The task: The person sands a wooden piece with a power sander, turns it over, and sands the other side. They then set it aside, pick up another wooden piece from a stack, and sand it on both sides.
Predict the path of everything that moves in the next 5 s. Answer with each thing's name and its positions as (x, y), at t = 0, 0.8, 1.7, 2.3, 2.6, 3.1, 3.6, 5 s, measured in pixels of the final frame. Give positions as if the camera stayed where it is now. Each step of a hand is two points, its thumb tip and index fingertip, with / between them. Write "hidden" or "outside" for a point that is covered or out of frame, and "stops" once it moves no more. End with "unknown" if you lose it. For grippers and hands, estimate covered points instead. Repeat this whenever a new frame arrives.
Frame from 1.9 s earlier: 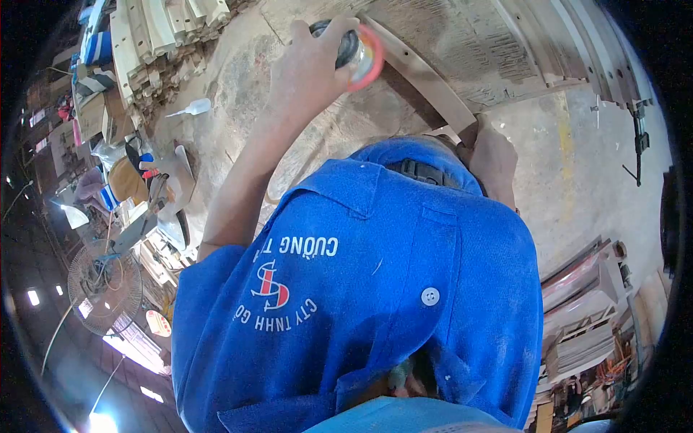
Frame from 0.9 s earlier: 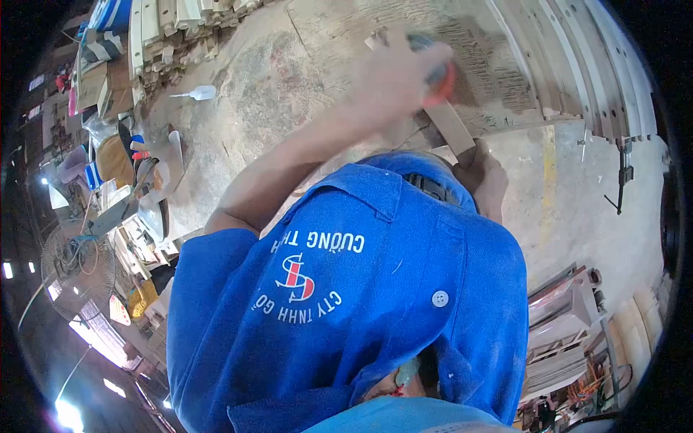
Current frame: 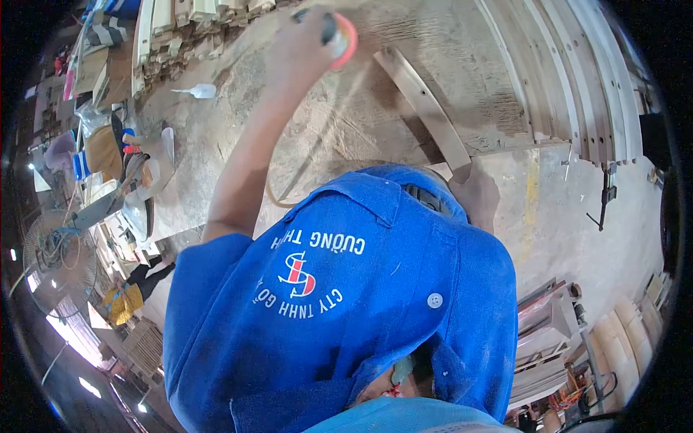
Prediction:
power sander with red pad: (331, 38) (308, 80) (418, 105) (430, 88) (415, 55) (397, 38) (398, 35) (439, 104)
curved wooden slat with holes: (426, 106) (443, 133) (431, 132) (431, 133) (428, 119) (422, 109) (421, 106) (403, 73)
left hand: (338, 41)/(327, 8) (311, 84)/(291, 52) (416, 119)/(430, 84) (435, 102)/(442, 75) (424, 58)/(421, 35) (402, 27)/outside (398, 25)/outside (446, 122)/(455, 104)
right hand: (456, 178)/(467, 169) (505, 195)/(471, 189) (449, 173)/(465, 168) (452, 178)/(462, 168) stops

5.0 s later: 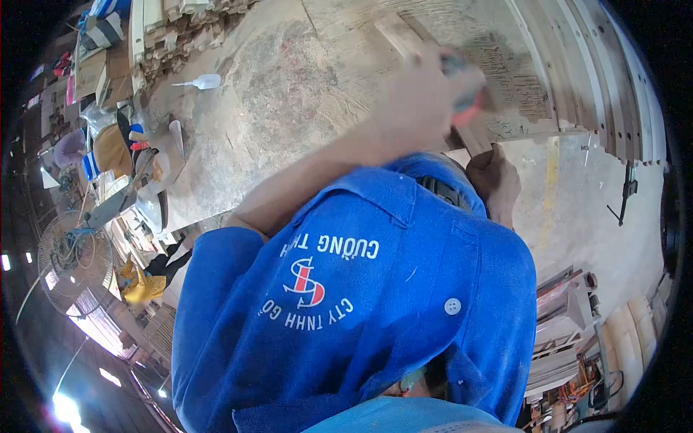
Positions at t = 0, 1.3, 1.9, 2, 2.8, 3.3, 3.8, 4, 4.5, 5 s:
power sander with red pad: (458, 87) (376, 48) (385, 52) (385, 46) (424, 71) (393, 11) (394, 24) (321, 10) (324, 57) (319, 72)
curved wooden slat with holes: (417, 52) (432, 88) (432, 90) (433, 89) (443, 101) (433, 89) (439, 93) (439, 87) (458, 101) (460, 9)
left hand: (465, 107)/(475, 87) (359, 56)/(367, 18) (371, 61)/(377, 21) (373, 55)/(377, 16) (419, 80)/(427, 54) (404, 5)/outside (398, 33)/(393, 2) (325, 9)/outside (316, 56)/(299, 16) (480, 42)/(467, 10)
right hand: (473, 164)/(482, 158) (468, 169)/(483, 155) (469, 168)/(483, 161) (471, 168)/(483, 160) (468, 169)/(481, 157) (473, 168)/(482, 156) (475, 165)/(483, 156) (473, 164)/(489, 158) (502, 178)/(510, 164) (481, 130)/(524, 98)

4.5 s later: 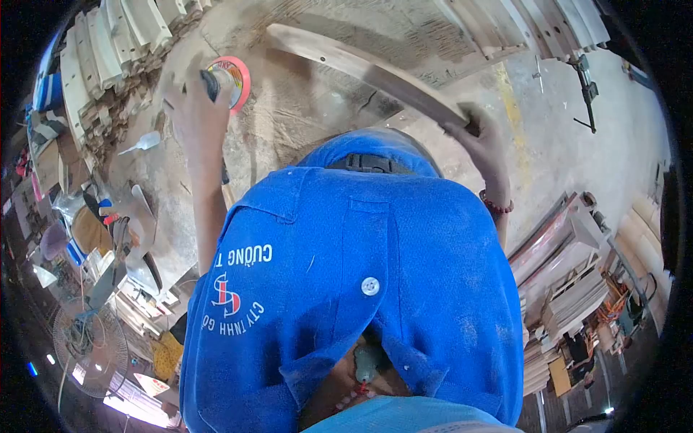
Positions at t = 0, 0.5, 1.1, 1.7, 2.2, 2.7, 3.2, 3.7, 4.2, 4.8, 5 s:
power sander with red pad: (222, 84) (203, 102) (221, 87) (384, 61) (396, 57) (371, 41) (367, 45) (397, 59) (336, 27) (329, 28) (333, 35)
curved wooden slat with holes: (374, 71) outside (352, 58) (391, 91) (392, 97) (371, 75) (370, 73) (389, 89) (355, 64) (351, 70) (351, 72)
left hand: (225, 84)/(195, 56) (333, 4)/outside (227, 85)/(194, 69) (381, 74)/(380, 33) (390, 66)/(395, 31) (352, 41)/(364, 4) (352, 46)/(356, 11) (386, 68)/(404, 33) (315, 18)/outside (320, 32)/outside (325, 38)/(312, 0)
right hand: (444, 128)/(450, 111) (383, 87)/(414, 36) (397, 123)/(419, 110) (410, 121)/(415, 115) stops

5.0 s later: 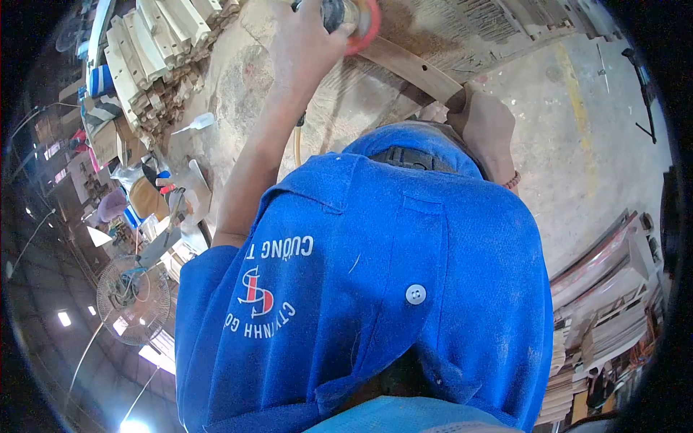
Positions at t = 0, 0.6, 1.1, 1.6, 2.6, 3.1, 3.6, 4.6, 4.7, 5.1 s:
power sander with red pad: (348, 19) (283, 29) (344, 33) (317, 33) (250, 47) (318, 45) (312, 27) (259, 76) stops
curved wooden slat with holes: (390, 55) (377, 46) (409, 61) (404, 55) (407, 59) (400, 54) (402, 52) (408, 48) (410, 48) (388, 50)
left hand: (348, 23)/outside (289, 36)/(260, 6) (350, 40)/(347, 12) (328, 43)/(316, 11) (249, 48)/(221, 29) (319, 56)/(308, 19) (318, 38)/(304, 4) (267, 83)/(231, 63) stops
right hand: (455, 111)/(461, 102) (453, 109)/(464, 102) (471, 124)/(476, 114) (475, 129)/(483, 119) (468, 132)/(486, 130) (456, 116)/(469, 93) (459, 119)/(471, 96) (461, 111)/(476, 107) (470, 113)/(474, 111) (469, 105)/(469, 76)

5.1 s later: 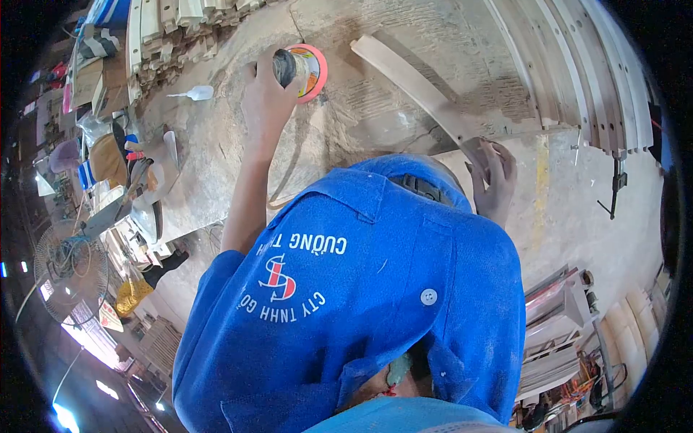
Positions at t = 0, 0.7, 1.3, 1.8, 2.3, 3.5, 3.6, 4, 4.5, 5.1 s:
power sander with red pad: (298, 71) (298, 73) (298, 72) (296, 72) (297, 74) (504, 154) (512, 164) (499, 142) (383, 28) (451, 75)
curved wooden slat with holes: (424, 94) (430, 107) (427, 103) (443, 106) (448, 110) (417, 69) (421, 72) (410, 60) (444, 103) (462, 112)
left hand: (299, 80)/(274, 47) (300, 77)/(276, 44) (300, 77)/(274, 44) (300, 76)/(274, 44) (299, 78)/(276, 45) (484, 155)/(519, 138) (495, 166)/(527, 154) (483, 147)/(514, 130) (383, 36)/outside (461, 81)/(477, 56)
right hand: (475, 164)/(484, 142) (487, 170)/(491, 155) (495, 161)/(478, 164) (505, 167)/(481, 159) (475, 176)/(484, 153) (473, 156)/(480, 138) (473, 155)/(481, 137) (473, 159)/(481, 138) (482, 175)/(491, 155) (479, 158)/(494, 167)

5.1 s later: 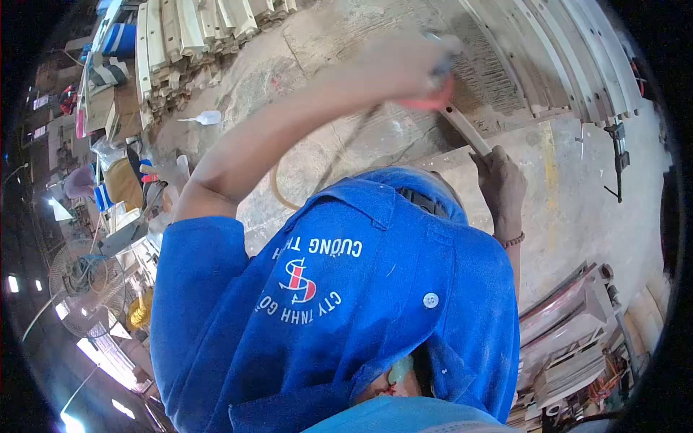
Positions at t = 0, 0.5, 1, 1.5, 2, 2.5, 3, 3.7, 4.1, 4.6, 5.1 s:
power sander with red pad: (430, 76) (443, 100) (318, 30) (348, 63) (326, 63) (298, 85) (286, 90) stops
curved wooden slat with holes: (453, 113) (407, 84) (417, 104) (419, 110) (418, 109) (412, 105) (412, 102) (495, 13) (495, 7) (483, 19) (483, 19)
left hand: (441, 80)/(454, 54) (461, 136)/(478, 111) (317, 25)/(303, 1) (345, 71)/(349, 36) (325, 68)/(326, 33) (301, 94)/(286, 60) (360, 88)/(365, 59) (364, 111)/(367, 87) (376, 115)/(382, 97) (396, 148)/(410, 133) (389, 158)/(402, 144)
right hand: (475, 156)/(491, 163) (462, 163)/(479, 168) (470, 172)/(480, 172) (461, 171)/(476, 174) (459, 173)/(474, 175) (456, 170)/(473, 171) (448, 169)/(463, 155) (518, 81)/(526, 53) (523, 68)/(529, 55) outside/(442, 431) outside

